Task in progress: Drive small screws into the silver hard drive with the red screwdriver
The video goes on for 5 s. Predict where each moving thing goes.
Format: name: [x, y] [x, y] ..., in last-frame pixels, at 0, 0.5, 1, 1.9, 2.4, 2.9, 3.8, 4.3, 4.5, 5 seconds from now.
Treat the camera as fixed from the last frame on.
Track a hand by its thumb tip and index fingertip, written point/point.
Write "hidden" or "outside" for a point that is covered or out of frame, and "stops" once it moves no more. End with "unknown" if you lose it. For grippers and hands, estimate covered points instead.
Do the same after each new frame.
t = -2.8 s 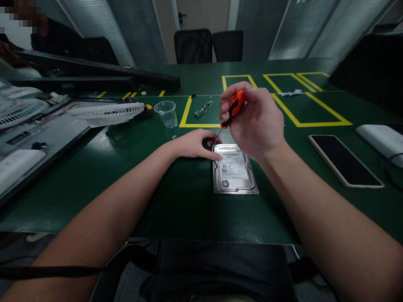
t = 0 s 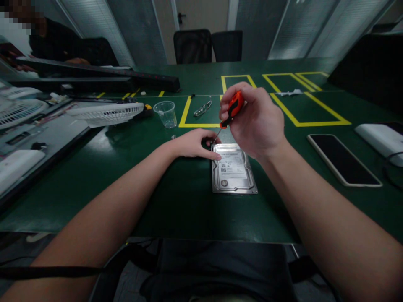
right hand: [254, 64]/[231, 101] [236, 79]/[232, 98] [254, 64]/[230, 102] [254, 64]/[230, 102] [258, 62]/[227, 102] [248, 67]/[231, 107] [245, 68]/[228, 103] [245, 68]/[230, 104] [238, 74]/[231, 100] [256, 63]/[229, 107]

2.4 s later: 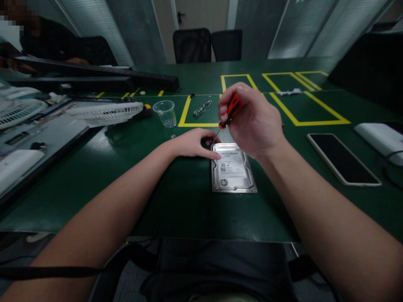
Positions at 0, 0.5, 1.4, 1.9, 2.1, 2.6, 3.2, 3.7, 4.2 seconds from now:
right hand: [257, 60]/[227, 101] [247, 66]/[231, 106] [245, 67]/[227, 102] [244, 67]/[230, 103] [238, 73]/[230, 99] [255, 62]/[229, 106] [239, 73]/[225, 103] [234, 80]/[233, 103] [254, 64]/[229, 106]

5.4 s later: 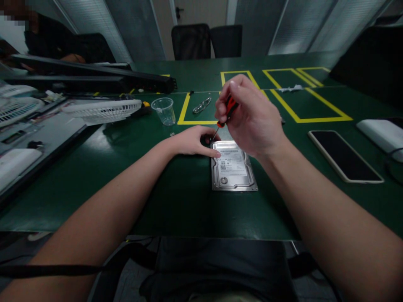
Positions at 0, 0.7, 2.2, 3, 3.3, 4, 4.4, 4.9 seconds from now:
right hand: [246, 59]/[228, 100] [232, 76]/[230, 97] [231, 76]/[230, 99] [231, 74]/[229, 99] [257, 54]/[225, 101] [234, 75]/[225, 100] [230, 81]/[230, 98] [261, 50]/[230, 106]

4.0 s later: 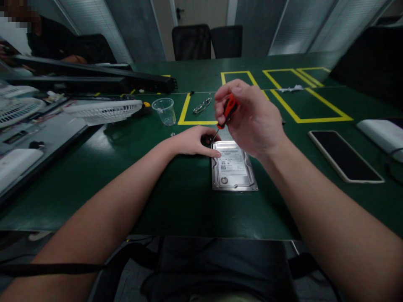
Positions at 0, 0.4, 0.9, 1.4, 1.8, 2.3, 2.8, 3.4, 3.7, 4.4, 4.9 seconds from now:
right hand: [234, 76]/[225, 100] [230, 82]/[230, 99] [261, 51]/[230, 106] [234, 79]/[233, 97] [242, 67]/[230, 103] [251, 60]/[229, 102] [233, 78]/[233, 102] [231, 81]/[229, 103] [232, 75]/[229, 99] [234, 78]/[230, 99] [251, 58]/[223, 99]

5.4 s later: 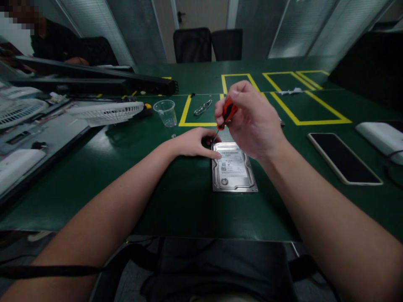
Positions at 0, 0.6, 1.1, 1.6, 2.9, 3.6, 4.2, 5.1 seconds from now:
right hand: [232, 79]/[233, 101] [245, 70]/[230, 103] [238, 72]/[226, 99] [249, 65]/[227, 101] [235, 79]/[229, 101] [249, 66]/[229, 100] [253, 68]/[225, 98] [242, 73]/[229, 101]

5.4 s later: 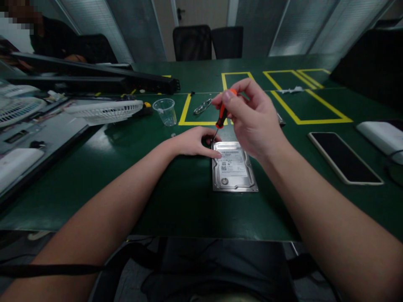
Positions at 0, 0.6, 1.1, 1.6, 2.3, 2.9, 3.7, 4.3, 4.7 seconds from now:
right hand: [222, 87]/[233, 99] [227, 85]/[237, 91] [223, 91]/[228, 89] [227, 88]/[225, 75] [225, 88]/[222, 82] [219, 96]/[231, 88] [220, 96]/[232, 91] [220, 93]/[229, 87] [226, 89]/[222, 83]

